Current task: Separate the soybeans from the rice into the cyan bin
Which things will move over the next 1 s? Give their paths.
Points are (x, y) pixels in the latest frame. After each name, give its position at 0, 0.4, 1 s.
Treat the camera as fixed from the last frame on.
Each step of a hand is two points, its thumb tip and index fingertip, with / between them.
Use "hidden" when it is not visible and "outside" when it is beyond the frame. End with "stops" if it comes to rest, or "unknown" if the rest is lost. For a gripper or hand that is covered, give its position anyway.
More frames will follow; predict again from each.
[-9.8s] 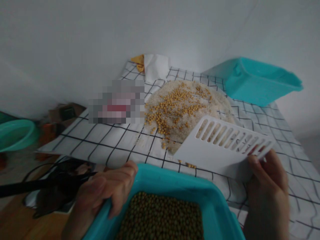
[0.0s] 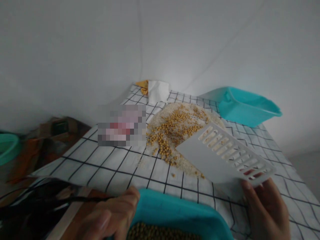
white slotted plastic scraper: (222, 159) (221, 168) (217, 165)
cyan plastic bin with soybeans: hidden (168, 225) (171, 234)
right hand: (241, 182)/(240, 172) (239, 187)/(235, 180) (236, 184)/(232, 170)

